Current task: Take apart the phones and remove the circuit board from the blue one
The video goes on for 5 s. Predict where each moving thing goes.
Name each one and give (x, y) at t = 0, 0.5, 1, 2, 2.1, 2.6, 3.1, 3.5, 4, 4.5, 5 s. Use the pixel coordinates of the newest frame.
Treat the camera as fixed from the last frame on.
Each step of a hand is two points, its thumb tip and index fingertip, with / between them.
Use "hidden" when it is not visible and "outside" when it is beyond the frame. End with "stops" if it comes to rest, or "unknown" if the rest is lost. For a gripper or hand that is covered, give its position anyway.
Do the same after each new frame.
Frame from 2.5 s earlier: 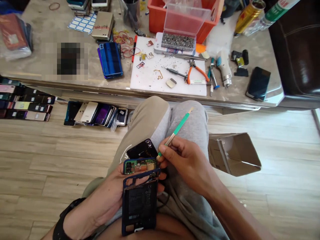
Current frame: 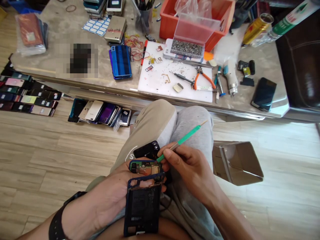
green pry tool: (181, 141) (175, 140) (183, 141) (205, 158) (198, 146) (176, 133) (176, 136) (178, 135) (175, 136) (177, 135) (194, 149)
left hand: (163, 179)/(166, 168) (163, 178)/(166, 167) (163, 177)/(164, 167) (162, 176)/(163, 171) (161, 177)/(164, 171) (163, 177)/(163, 168) (162, 177)/(165, 165) (158, 178)/(163, 166) (160, 174)/(163, 163) (145, 157)/(160, 161) (133, 153)/(158, 163)
right hand: (163, 148)/(159, 159) (159, 146)/(159, 160) (161, 149)/(159, 160) (171, 157)/(164, 163) (170, 152)/(166, 160) (163, 147)/(165, 162) (164, 145)/(167, 159) (163, 146)/(164, 160) (162, 145)/(165, 158) (160, 153)/(160, 159) (162, 162)/(160, 169)

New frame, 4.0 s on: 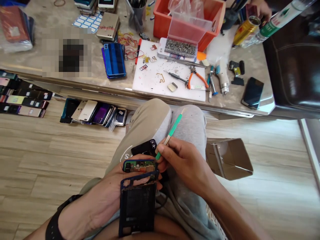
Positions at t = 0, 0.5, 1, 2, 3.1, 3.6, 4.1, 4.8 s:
green pry tool: (170, 135) (172, 134) (188, 148) (172, 136) (201, 164) (199, 197) (199, 201) (188, 211)
green circuit board: (140, 166) (144, 166) (143, 169) (148, 171) (140, 172) (137, 172) (134, 172) (132, 178)
left hand: (155, 173)/(158, 162) (140, 157)/(155, 160) (128, 153)/(153, 162) (142, 164)/(158, 162) (132, 167)/(149, 161) (127, 173)/(147, 161) (129, 170)/(144, 157) (128, 192)/(142, 161)
right hand: (157, 144)/(160, 157) (155, 152)/(155, 158) (156, 161)/(154, 168) (160, 148)/(167, 166) (170, 159)/(160, 164) (167, 173)/(161, 170) (164, 175)/(156, 171) (165, 186)/(157, 178)

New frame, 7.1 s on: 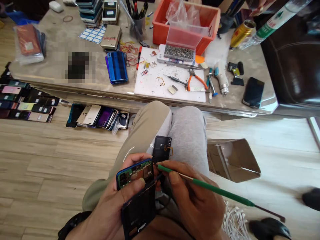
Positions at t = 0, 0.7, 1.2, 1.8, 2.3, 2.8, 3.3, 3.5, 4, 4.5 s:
green pry tool: (207, 186) (209, 196) (205, 201) (197, 151) (178, 141) (177, 140) (177, 140) (177, 141) (173, 141) (174, 140)
opened blue phone body: (137, 197) (138, 199) (139, 198) (143, 197) (147, 200) (146, 199) stops
green circuit board: (137, 173) (138, 179) (140, 180) (144, 180) (148, 175) (148, 171) (147, 169) (147, 170) (146, 167) (147, 167)
left hand: (144, 176)/(147, 158) (145, 183)/(147, 161) (147, 183)/(149, 161) (152, 186)/(155, 164) (155, 178)/(159, 163) (153, 174)/(157, 159) (154, 173)/(157, 159) (153, 174)/(157, 160) (150, 169)/(156, 158) (157, 178)/(159, 159)
right hand: (171, 170)/(161, 166) (171, 175)/(160, 168) (171, 176)/(159, 169) (176, 155)/(166, 163) (167, 150)/(165, 164) (164, 151)/(164, 161) (163, 152)/(162, 165) (164, 154)/(162, 166) (162, 152)/(163, 164) (163, 150)/(164, 159)

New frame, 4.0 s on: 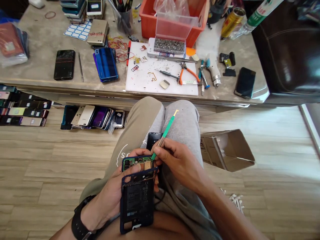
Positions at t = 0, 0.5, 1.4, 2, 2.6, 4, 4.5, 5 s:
green pry tool: (165, 135) (165, 135) (168, 138) (169, 139) (169, 138) (178, 142) (174, 141) (178, 146)
left hand: (142, 164)/(148, 154) (149, 173)/(151, 154) (152, 179)/(157, 171) (152, 175)/(157, 170) (154, 179)/(157, 166) (155, 179)/(151, 164) (155, 180)/(150, 165) (155, 178)/(148, 165)
right hand: (153, 147)/(155, 159) (155, 145)/(156, 154) (156, 147)/(155, 156) (155, 147)/(156, 158) (157, 149)/(159, 163) (159, 154)/(157, 163) (157, 152)/(157, 162) (158, 155)/(157, 165)

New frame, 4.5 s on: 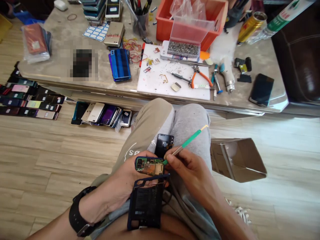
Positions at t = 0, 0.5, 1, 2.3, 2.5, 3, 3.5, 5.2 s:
green pry tool: (185, 144) (189, 150) (189, 146) (199, 160) (199, 160) (195, 141) (201, 134) (229, 125)
opened blue phone body: (146, 193) (147, 193) (147, 193) (152, 203) (152, 202) (155, 203) (154, 199) (132, 97)
green circuit board: (150, 166) (151, 167) (153, 165) (155, 170) (155, 167) (164, 157) (170, 148) (195, 127)
left hand: (165, 182)/(159, 167) (165, 180)/(157, 166) (167, 177)/(158, 164) (170, 179)/(163, 158) (172, 180)/(163, 158) (175, 178)/(172, 164) (173, 177)/(168, 162) (135, 89)/(132, 83)
right hand: (167, 154)/(165, 164) (168, 157)/(166, 167) (169, 156)/(165, 165) (168, 173)/(165, 171) (169, 170)/(167, 170) (176, 155)/(174, 158) (182, 146)/(180, 149) (210, 128)/(200, 132)

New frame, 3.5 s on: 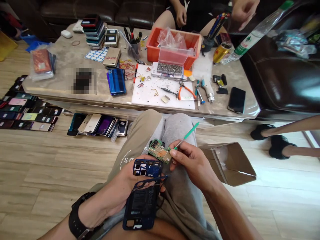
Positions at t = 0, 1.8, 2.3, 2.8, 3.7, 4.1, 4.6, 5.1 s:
green pry tool: (184, 139) (207, 131) (210, 135) (211, 133) (213, 134) stops
opened blue phone body: (143, 194) (126, 110) hidden hidden (141, 91) (141, 91) (141, 91) hidden
green circuit board: (159, 152) (180, 133) (183, 135) (183, 134) (184, 134) (184, 133) (189, 132) (186, 131)
black phone back cover: (157, 143) (157, 143) (157, 143) (157, 143) (159, 158) (157, 158) (141, 109) (140, 94)
left hand: (161, 177)/(159, 166) (129, 103)/(127, 98) unknown
right hand: (169, 150)/(169, 153) (192, 134)/(186, 137) (193, 135)/(187, 138) (194, 137)/(189, 138) (196, 136)/(190, 137) (196, 136)/(190, 137) (200, 134)/(194, 135) (197, 133)/(191, 135)

